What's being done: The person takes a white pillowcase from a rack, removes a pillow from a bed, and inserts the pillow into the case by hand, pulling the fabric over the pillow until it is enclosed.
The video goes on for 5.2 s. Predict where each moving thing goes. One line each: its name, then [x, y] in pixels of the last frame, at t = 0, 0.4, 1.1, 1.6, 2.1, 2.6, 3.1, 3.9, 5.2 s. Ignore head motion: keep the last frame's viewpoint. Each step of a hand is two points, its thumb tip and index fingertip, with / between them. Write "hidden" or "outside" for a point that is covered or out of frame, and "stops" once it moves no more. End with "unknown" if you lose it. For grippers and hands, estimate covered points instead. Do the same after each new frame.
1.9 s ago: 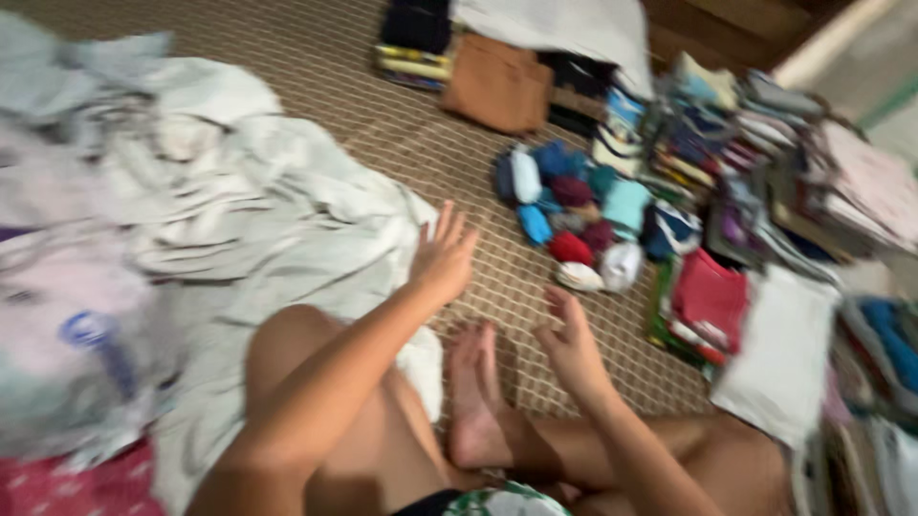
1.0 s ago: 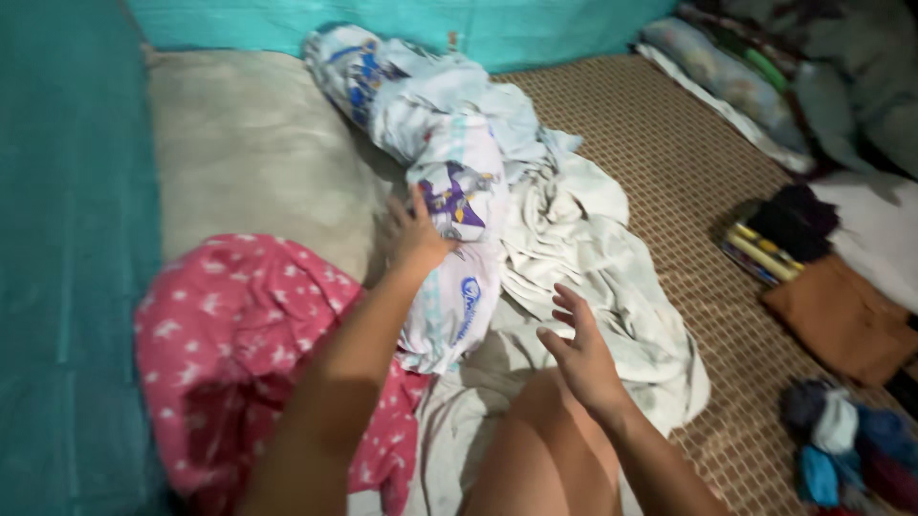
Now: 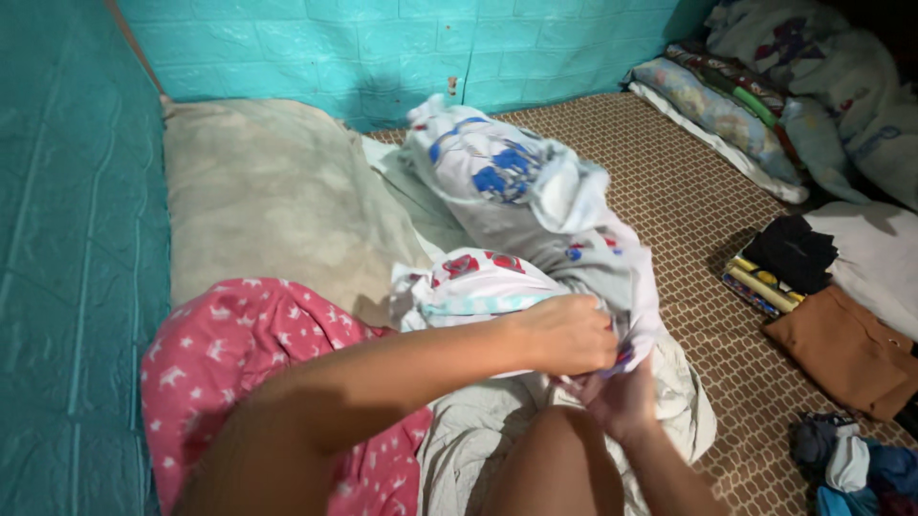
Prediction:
white cartoon-print bolster: [559, 258] [499, 187] [529, 139] [533, 198] stops
beige pillow: [273, 201] [273, 201] [273, 201] [273, 201] [273, 201] [325, 197] [563, 201] [557, 287] [587, 287]
crumpled light blue cloth: [559, 186] hidden hidden [460, 147] stops
left hand: [596, 357]/[594, 354] [507, 217]/[518, 213] [486, 172]/[455, 155] [386, 225]/[349, 218] [241, 258]/[164, 272] [372, 260]/[350, 258] [478, 369]/[478, 363] [456, 268]/[412, 240] [585, 297]/[596, 264]
right hand: [648, 335]/[587, 322] [584, 281]/[554, 270] [583, 289]/[585, 271] [547, 318]/[563, 287] [545, 336]/[557, 300] [515, 339]/[521, 306] [605, 264]/[629, 241] [654, 415]/[647, 411] [665, 451]/[667, 451]

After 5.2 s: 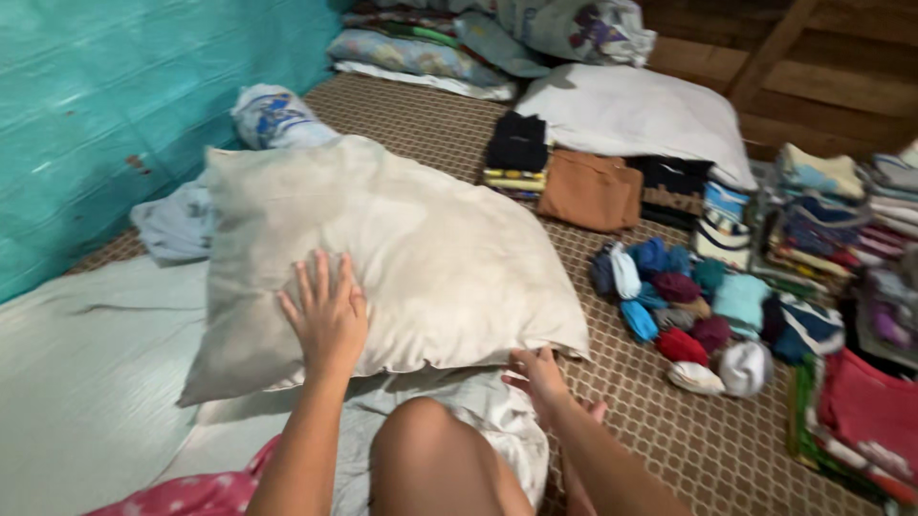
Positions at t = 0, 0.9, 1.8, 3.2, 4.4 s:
beige pillow: [387, 265] [480, 256] stops
left hand: [356, 292]/[343, 258] [800, 457]/[844, 426] outside outside outside
right hand: [516, 352]/[521, 348] [836, 461]/[865, 433] outside outside outside

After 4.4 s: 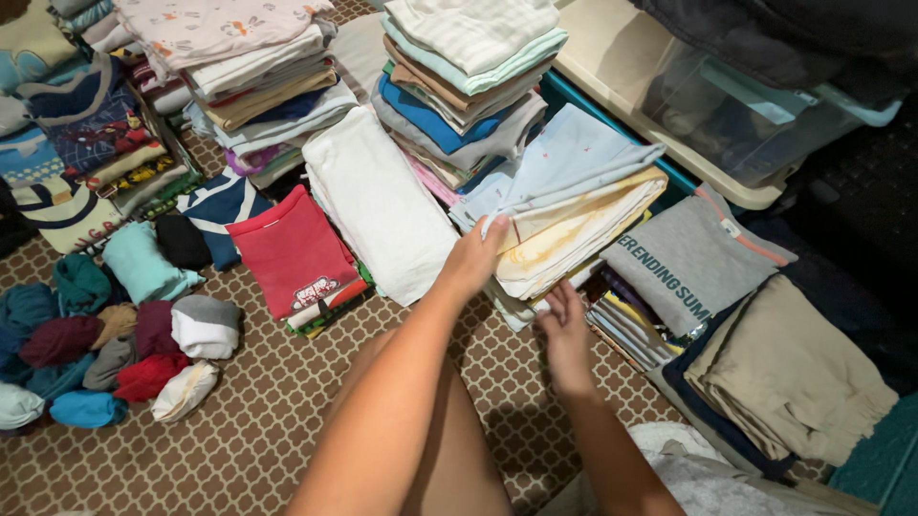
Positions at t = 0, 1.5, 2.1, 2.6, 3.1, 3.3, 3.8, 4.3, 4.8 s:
stack of folded linens with pale blue top: [574, 201] [569, 192] [578, 193] [574, 189] [569, 189] [571, 187] [580, 217] [585, 235] [585, 235]
left hand: [504, 215]/[488, 214] [517, 233]/[525, 210] [536, 265]/[529, 216] [518, 231]/[519, 200] [518, 237]/[517, 206] [513, 240]/[520, 209] [546, 320]/[556, 304] [469, 316]/[496, 289] [252, 387]/[178, 343]
right hand: [543, 314]/[564, 282] [563, 312]/[575, 287] [567, 282]/[571, 250] [560, 336]/[579, 314] [557, 303]/[567, 288] [567, 275]/[566, 259] [572, 325]/[615, 281] [535, 270]/[545, 233] [327, 354]/[303, 280]

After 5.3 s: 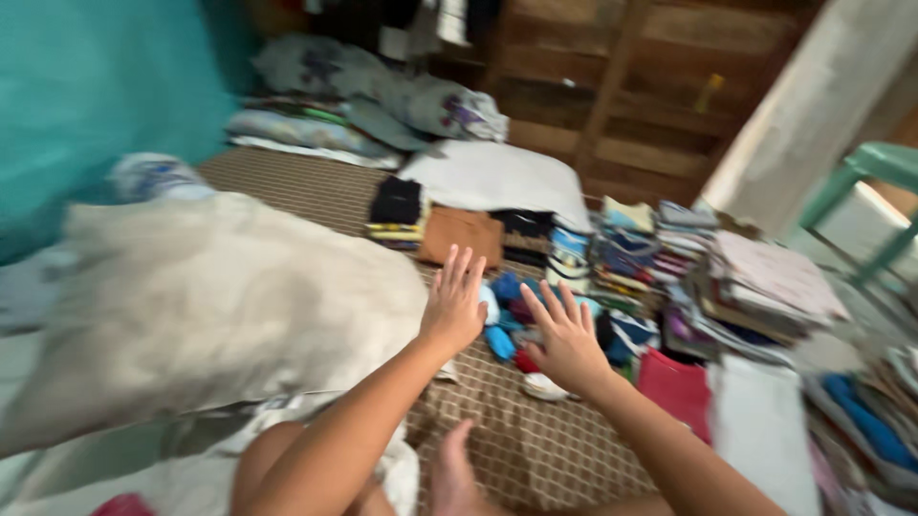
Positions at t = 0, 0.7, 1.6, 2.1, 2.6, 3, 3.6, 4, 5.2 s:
left hand: [485, 305]/[480, 258] [248, 310]/[186, 285] [303, 223]/[291, 215] [308, 205]/[288, 185] [360, 38]/[340, 14] outside outside outside outside
right hand: [526, 345]/[526, 287] [381, 349]/[373, 290] [330, 245]/[338, 222] [348, 205]/[334, 172] [375, 35]/outside outside outside outside outside

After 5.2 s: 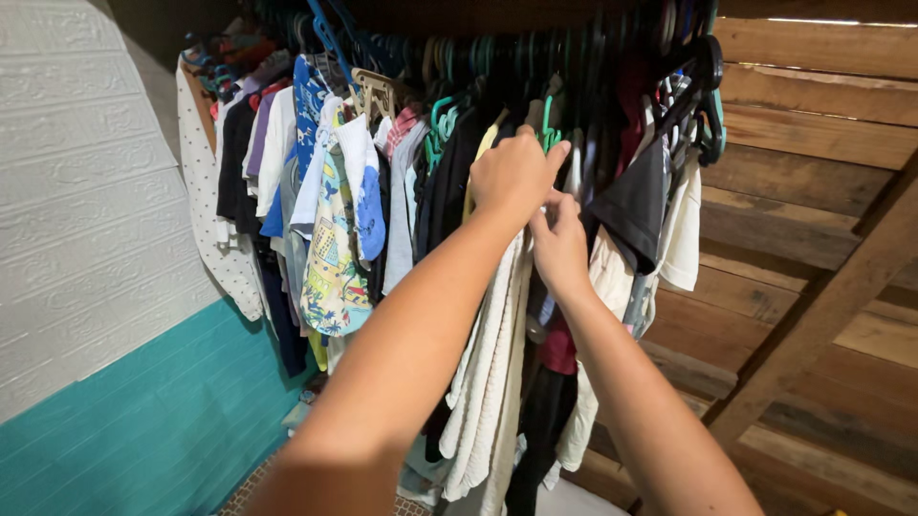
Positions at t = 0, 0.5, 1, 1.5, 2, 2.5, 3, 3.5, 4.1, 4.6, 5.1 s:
white textured pillowcase: [509, 358] [535, 353] [518, 381] [460, 382] [455, 353] [454, 355] [433, 343] [447, 327] [438, 336] [434, 374] [347, 464]
bunch of dark and cream clothes on hangers: [631, 215] [631, 215] [631, 215] [631, 215] [649, 200] [636, 182] [646, 196] [648, 188] [640, 184] [655, 193] [584, 382]
left hand: [564, 146]/[525, 150] [552, 158]/[529, 149] [543, 291]/[541, 293] [452, 283]/[470, 259] [435, 278]/[450, 254] [418, 275]/[435, 249] [417, 288]/[438, 265] [388, 293]/[412, 276] [377, 302]/[401, 281] [365, 334]/[390, 318] [305, 390]/[332, 367]
right hand: [531, 208]/[537, 200] [558, 267]/[543, 251] [530, 383]/[502, 346] [509, 275]/[504, 256] [563, 229]/[574, 205] [552, 195]/[562, 176] [548, 191]/[548, 192] [544, 183]/[540, 179] [555, 168]/[539, 165] [563, 192]/[546, 187] [475, 352]/[491, 318]

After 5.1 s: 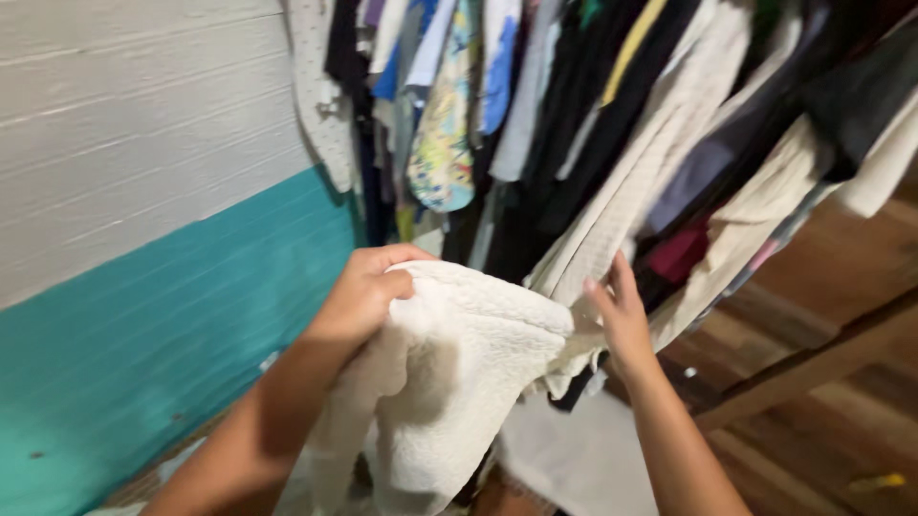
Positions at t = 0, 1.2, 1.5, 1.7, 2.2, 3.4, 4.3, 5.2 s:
white textured pillowcase: [445, 373] outside outside outside outside outside outside outside
left hand: [408, 288]/[437, 269] outside outside outside outside outside outside outside
right hand: [584, 284]/[605, 248] outside outside outside outside outside outside outside

